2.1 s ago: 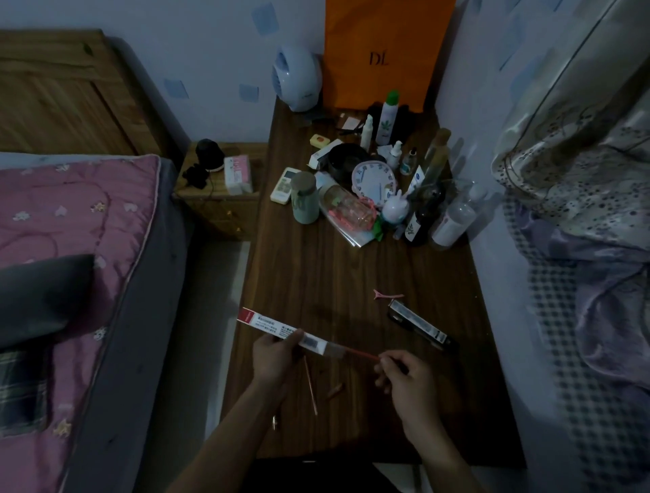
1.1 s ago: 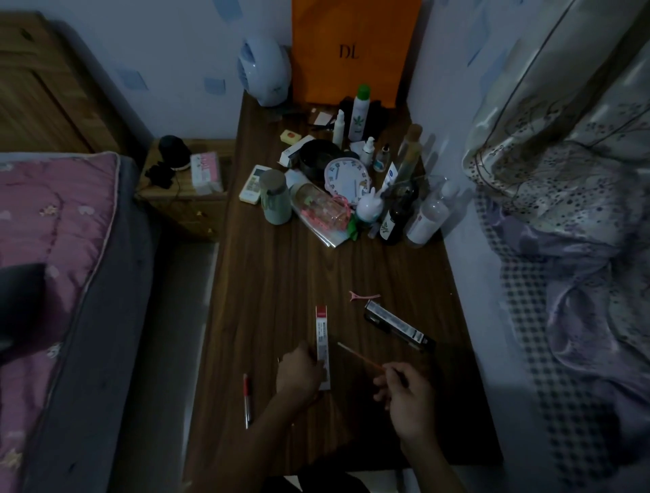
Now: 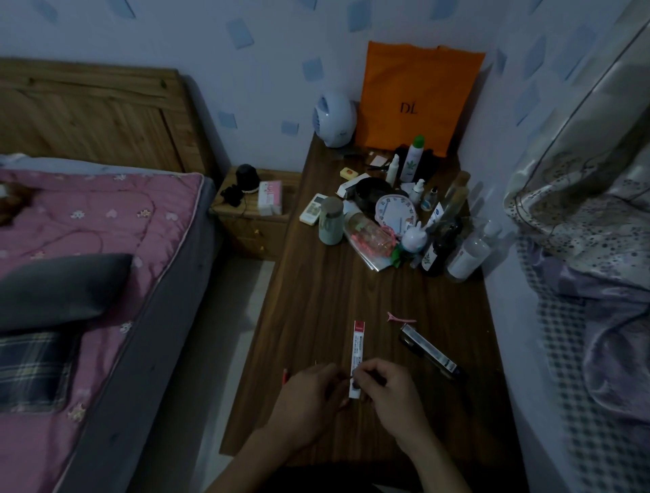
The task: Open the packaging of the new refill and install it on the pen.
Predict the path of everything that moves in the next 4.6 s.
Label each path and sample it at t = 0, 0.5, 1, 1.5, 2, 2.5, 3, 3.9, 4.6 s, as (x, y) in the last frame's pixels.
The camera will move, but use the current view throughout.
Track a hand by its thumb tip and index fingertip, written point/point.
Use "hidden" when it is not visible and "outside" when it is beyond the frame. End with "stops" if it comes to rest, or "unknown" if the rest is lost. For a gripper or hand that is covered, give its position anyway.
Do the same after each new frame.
thin red pen refill: hidden hidden (323, 379) (338, 380) (330, 388) (329, 385) (335, 408) (369, 353) (398, 320)
red pen barrel: (284, 378) (284, 378) (284, 378) (284, 378) (284, 378) (284, 378) (284, 378) (306, 372) (343, 376)
left hand: (346, 384)/(345, 384) (334, 384)/(340, 400) (323, 377)/(332, 387) (340, 377)/(347, 384) (333, 376)/(340, 383) (325, 374)/(331, 382) (316, 388)/(320, 404) (305, 374)/(313, 387) (364, 370)/(359, 399)
right hand: (353, 372)/(347, 372) (390, 367)/(387, 367) (378, 392)/(375, 384) (375, 395)/(377, 385) (374, 401)/(376, 388) (342, 402)/(341, 396) (332, 416)/(328, 412) (361, 358)/(357, 354) (390, 320)/(385, 316)

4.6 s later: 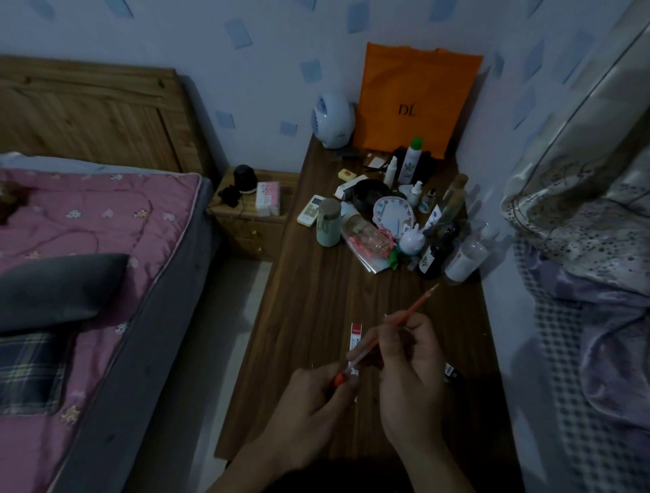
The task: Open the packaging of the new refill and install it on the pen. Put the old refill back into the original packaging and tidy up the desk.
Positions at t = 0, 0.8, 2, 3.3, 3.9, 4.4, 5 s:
thin red pen refill: (394, 324) (376, 341) hidden hidden hidden hidden hidden
red pen barrel: (338, 381) (335, 386) (315, 387) (278, 383) (274, 370) (294, 347) (304, 336)
small silver pen tip cone: hidden hidden hidden hidden (317, 360) (325, 340) (346, 330)
left hand: (360, 375)/(354, 404) (359, 368)/(358, 381) (342, 368)/(342, 385) (298, 382)/(297, 405) (290, 372)/(297, 394) (311, 352)/(312, 376) (323, 337)/(324, 361)
right hand: (386, 324)/(381, 320) (351, 351)/(345, 350) (341, 365)/(332, 354) (322, 387)/(322, 388) (321, 354)/(315, 355) (332, 339)/(325, 336) (349, 325)/(342, 323)

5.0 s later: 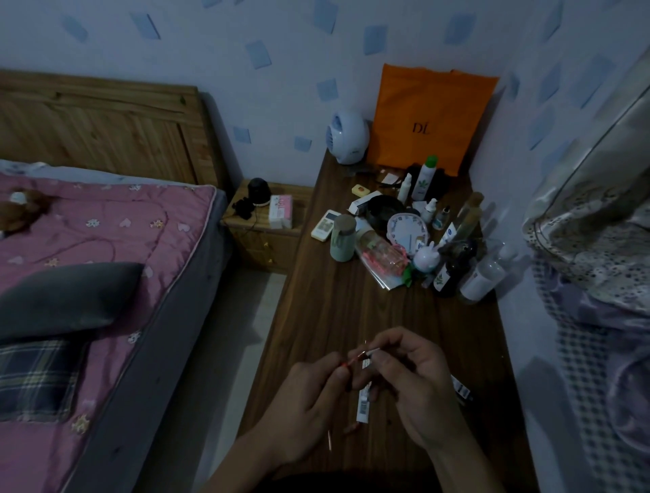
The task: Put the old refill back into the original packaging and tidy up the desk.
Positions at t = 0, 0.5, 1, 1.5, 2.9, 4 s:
red pen barrel: (345, 367) (350, 375) (352, 379) (361, 389) (363, 382) (358, 389)
small silver pen tip cone: (370, 353) (370, 360) (367, 367) (375, 375) (377, 367) (369, 372)
left hand: (348, 360)/(346, 383) (353, 367)/(349, 390) (359, 372)/(354, 394) (364, 389)/(373, 418) (370, 383)/(382, 407) (363, 385)/(375, 417)
right hand: (373, 348)/(366, 346) (372, 359)/(365, 355) (370, 368)/(359, 363) (372, 377)/(367, 378) (374, 375)/(365, 369) (363, 368)/(348, 377)

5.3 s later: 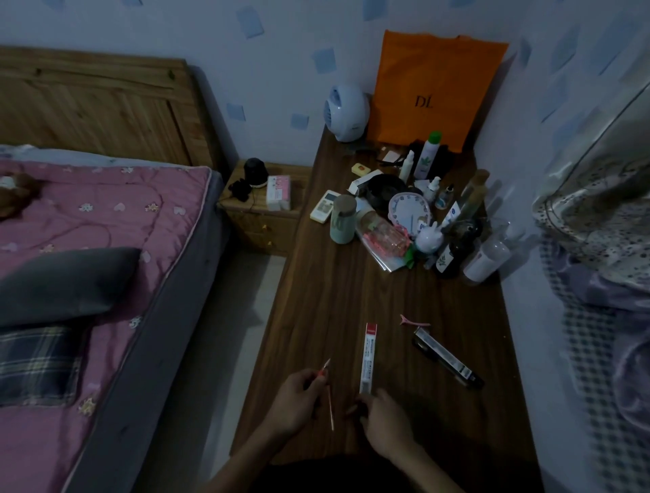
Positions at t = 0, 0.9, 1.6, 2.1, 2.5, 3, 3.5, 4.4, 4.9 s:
thin red pen refill: (330, 401) (330, 401) (330, 401) (330, 401) (330, 401) (330, 401) (330, 401) (325, 373) (360, 386)
red pen barrel: (319, 376) (332, 370) (354, 375) (353, 372) (351, 368) (339, 365) (321, 395) (298, 389) (291, 414)
small silver pen tip cone: (327, 363) (341, 355) (360, 359) hidden hidden hidden hidden hidden hidden
clear red pen cap: (352, 410) (369, 359) (372, 353) (364, 354) (362, 350) (349, 347) (328, 363) (302, 382) (297, 385)
left hand: (322, 376)/(330, 389) (335, 368)/(341, 379) (355, 369)/(363, 383) (352, 368)/(363, 384) (349, 364)/(356, 387) (340, 364)/(348, 386) (329, 391)/(328, 411) (303, 402)/(297, 400) (303, 402)/(294, 387)
right hand: (360, 413)/(352, 394) (371, 355)/(369, 351) (377, 342)/(373, 332) (367, 347)/(363, 336) (362, 345)/(358, 333) (348, 348)/(343, 330) (328, 379)/(326, 379) (331, 401)/(330, 403) (349, 404)/(344, 409)

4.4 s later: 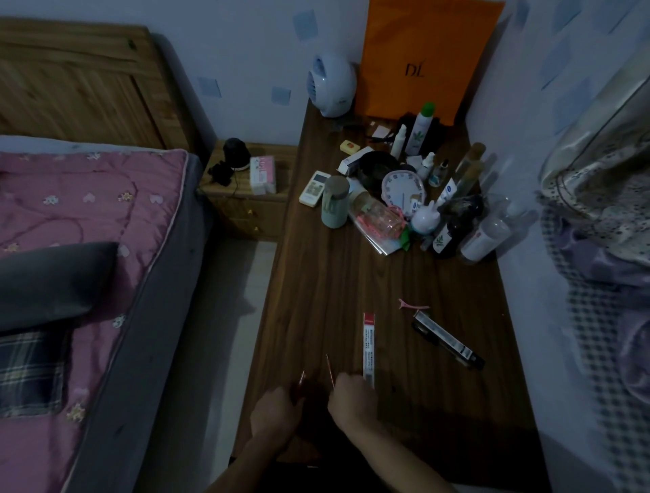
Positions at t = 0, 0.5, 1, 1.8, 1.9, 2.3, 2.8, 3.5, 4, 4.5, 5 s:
white and red refill package: (369, 351) (369, 351) (369, 351) (370, 382) (373, 374) (367, 407) (363, 425) (376, 428) (360, 453) stops
thin red pen refill: (331, 376) (369, 388) (425, 399) (459, 402) (461, 398) (470, 396) (477, 415) (520, 465) outside (620, 490) (571, 437)
red pen barrel: (300, 386) (297, 413) (309, 432) (311, 399) stops
left hand: (304, 396)/(299, 394) (305, 397)/(294, 381) (320, 380)/(317, 367) (355, 381)/(361, 367) (366, 379)/(366, 370) (375, 374)/(379, 389) (379, 369)/(389, 392) (394, 362)/(389, 405) (385, 361)/(398, 388) (394, 373)/(404, 373) (394, 376)/(401, 376)
right hand: (334, 392)/(333, 394) (352, 395)/(348, 400) (403, 377)/(396, 385) (428, 380)/(415, 395) (430, 377)/(419, 395) (432, 357)/(418, 369) (423, 352)/(407, 361) (410, 353)/(398, 366) (468, 354)/(444, 357) (458, 352)/(434, 353) (464, 344)/(446, 348)

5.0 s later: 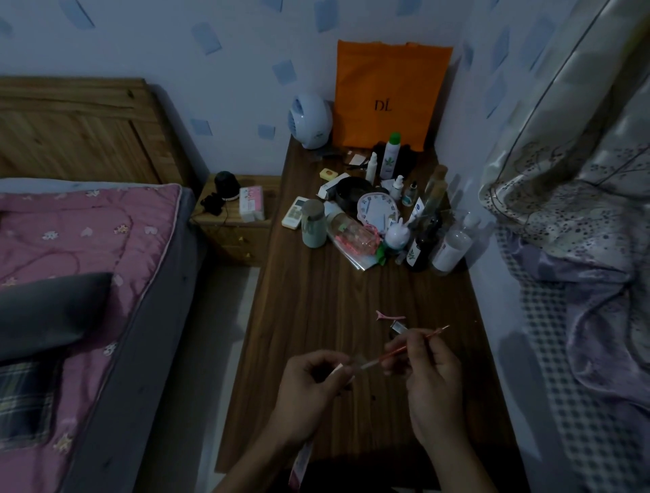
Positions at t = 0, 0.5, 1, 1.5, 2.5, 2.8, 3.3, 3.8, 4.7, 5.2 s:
white and red refill package: (314, 432) (321, 425) (332, 428) (330, 421) (317, 430) (317, 430) (314, 434) (312, 432) (303, 431) (304, 423)
thin red pen refill: (399, 351) (402, 347) (401, 350) (388, 356) (365, 366) (367, 367) (358, 373) (356, 374) (341, 372) (345, 363)
left hand: (352, 369)/(358, 368) (363, 376)/(365, 364) (370, 394)/(373, 362) (368, 389)/(369, 354) (362, 379)/(362, 357) (362, 382)/(362, 364) (360, 383)/(359, 363) (358, 384)/(358, 365) (342, 383)/(341, 368) (344, 375)/(342, 361)
right hand: (409, 335)/(393, 338) (411, 337)/(396, 341) (408, 337)/(392, 343) (390, 343)/(382, 352) (374, 354)/(369, 351) (381, 352)/(377, 348) (367, 360)/(371, 348) (371, 366)/(371, 351) (369, 394)/(369, 385) (378, 386)/(372, 380)

